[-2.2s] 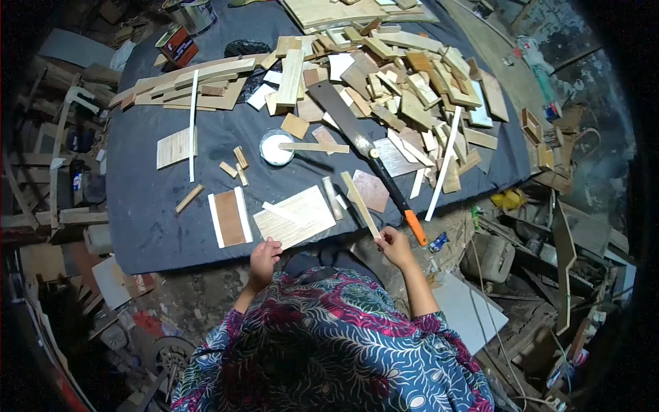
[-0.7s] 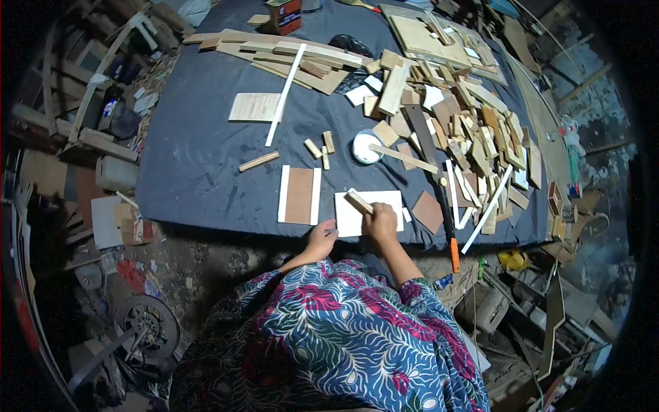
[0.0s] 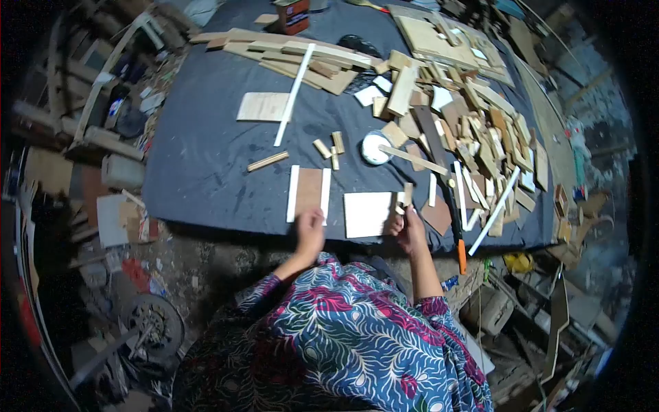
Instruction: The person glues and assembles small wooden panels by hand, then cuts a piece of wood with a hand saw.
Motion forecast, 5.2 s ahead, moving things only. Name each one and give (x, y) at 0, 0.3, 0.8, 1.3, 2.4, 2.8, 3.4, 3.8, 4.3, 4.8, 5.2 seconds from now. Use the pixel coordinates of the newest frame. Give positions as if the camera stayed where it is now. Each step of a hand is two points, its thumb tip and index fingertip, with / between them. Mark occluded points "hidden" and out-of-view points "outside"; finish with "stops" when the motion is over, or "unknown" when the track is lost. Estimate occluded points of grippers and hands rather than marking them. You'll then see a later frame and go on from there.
short layered wood stick: (407, 196) (406, 204) (403, 205) (403, 208) (409, 208) stops
short layered wood stick: (268, 161) (271, 157) (329, 187) (362, 206) (355, 209) (355, 210) (348, 211) stops
left hand: (321, 215)/(320, 212) (260, 163)/(256, 152) (320, 202)/(319, 201) (364, 219)/(353, 209) (362, 224)/(350, 217) (359, 222)/(349, 217) (349, 219)/(345, 211) stops
right hand: (409, 206)/(398, 208) (405, 213)/(404, 213) (406, 220)/(414, 216) (403, 224)/(412, 223) (409, 224)/(415, 221) stops

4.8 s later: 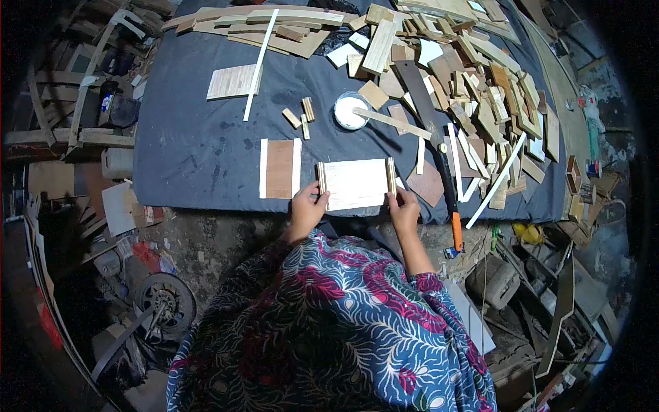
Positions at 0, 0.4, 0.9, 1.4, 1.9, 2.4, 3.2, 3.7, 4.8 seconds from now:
left hand: (328, 194)/(318, 183) (327, 194)/(319, 183) (326, 187)/(321, 175) (328, 190)/(324, 178) (329, 188)/(326, 176) (328, 193)/(323, 178) (326, 191)/(323, 177) (325, 194)/(318, 180) (317, 181)/(330, 192)
right hand: (391, 194)/(398, 188) (391, 194)/(397, 190) (392, 192)/(399, 190) (393, 194)/(397, 190) (391, 192)/(401, 189) (393, 194)/(400, 192) (394, 193)/(399, 191) (402, 200)/(411, 199) (418, 218)/(414, 219)

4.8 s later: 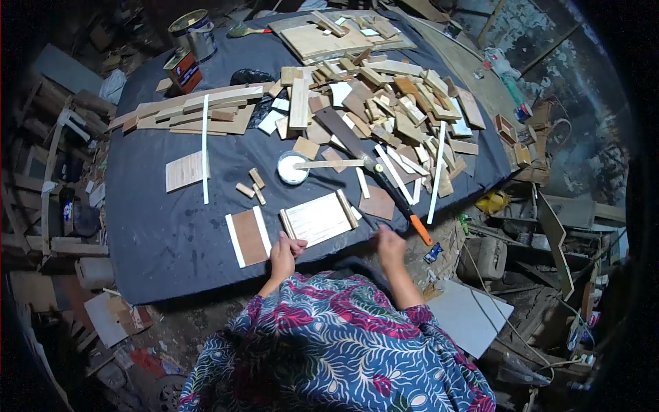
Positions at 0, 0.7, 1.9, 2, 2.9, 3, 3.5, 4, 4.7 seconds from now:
short layered wood stick: (287, 227) (287, 227) (287, 227) (287, 227) (287, 227) (287, 227) (287, 223) (376, 198) (371, 194)
triangular plywood piece: (457, 167) (457, 167) (458, 150) (460, 144) (326, 222) (317, 225) (271, 235) (295, 226) (306, 222)
left hand: (284, 234)/(298, 240) (374, 234)/(375, 214) (338, 253)/(340, 251) (334, 249)/(336, 248) (310, 229)/(302, 224) (311, 230)/(304, 224) (274, 242)/(268, 239) (295, 236)/(282, 231) (311, 236)/(290, 223)
right hand: (379, 230)/(376, 233) (399, 248)/(406, 211) (468, 157)/(466, 157) (471, 149)/(471, 150) (341, 201)/(337, 199) (330, 201)/(325, 200) (289, 238)/(300, 230) (375, 207)/(379, 212) (351, 210)/(353, 203)

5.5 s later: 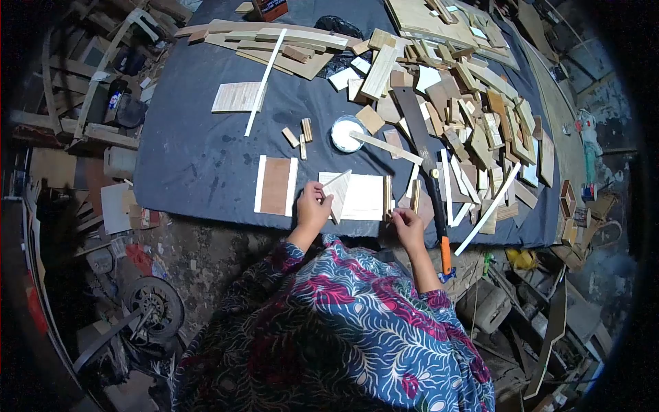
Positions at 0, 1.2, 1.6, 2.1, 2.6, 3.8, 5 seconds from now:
triangular plywood piece: (337, 194) (333, 193) (345, 187) (339, 181) (343, 176) (345, 177) (351, 174)
left hand: (332, 198)/(319, 183) (335, 211)/(329, 200) (328, 187)/(333, 177) (323, 184)/(323, 175) (321, 181)/(321, 172) (320, 182)/(321, 170) (327, 196)/(321, 183)
right hand: (394, 214)/(395, 212) (406, 216)/(407, 213) (406, 216)/(406, 214) (363, 190)/(362, 183) (366, 182)/(368, 175) (395, 178)/(396, 172) (380, 203)/(398, 185)

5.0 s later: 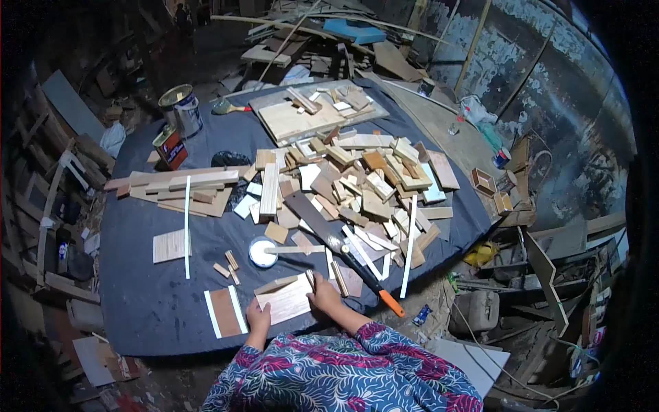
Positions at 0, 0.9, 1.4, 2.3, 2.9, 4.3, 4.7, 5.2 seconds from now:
small white wood chip: hidden hidden hidden (304, 289) (361, 195) hidden hidden hidden
thick yellowish wood block: (341, 156) (341, 156) (341, 156) (341, 156) (341, 156) (355, 157) stops
left hand: (269, 306)/(260, 298) (274, 303)/(264, 296) (253, 287)/(259, 290) (275, 288)/(292, 290) (265, 283)/(272, 290) (269, 309)/(275, 312) (274, 307)/(278, 309) (277, 303)/(283, 306)
right hand: (310, 293)/(317, 273) (317, 285)/(320, 271) (325, 271)/(327, 271) (303, 298)/(301, 282) (362, 199)/(362, 200) (357, 159)/(359, 156) (347, 151)/(347, 152) (304, 175)/(306, 171)

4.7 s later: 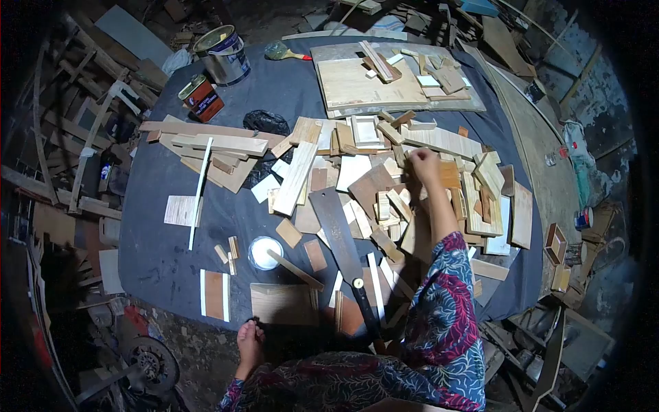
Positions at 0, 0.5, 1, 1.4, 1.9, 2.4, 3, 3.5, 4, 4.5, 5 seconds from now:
square striped wood block: (307, 131) (307, 131) (307, 131) (304, 131) (364, 195) (369, 203) (399, 192) stops
thick yellowish wood block: (421, 163) (420, 164) (420, 164) (420, 164) (420, 164) (420, 164) (420, 164) (420, 159) (431, 164) (435, 168) (421, 174)
left hand: (251, 322)/(254, 325) (253, 322)/(258, 327) (242, 331)/(245, 336) (241, 331)/(246, 334) (268, 318)/(278, 323) (273, 326)/(282, 331) (276, 328)/(286, 333) (271, 333)/(281, 337) (277, 328)/(286, 332) stops
right hand: (412, 153)/(413, 154) (341, 173)/(347, 167) (310, 132)/(315, 116) (309, 132)/(316, 117) (383, 210)/(376, 203) (373, 223)/(377, 197) (419, 191)/(419, 194) (423, 174)/(422, 165) (445, 165)/(444, 168) (449, 174)/(449, 168) (413, 181)/(429, 176)

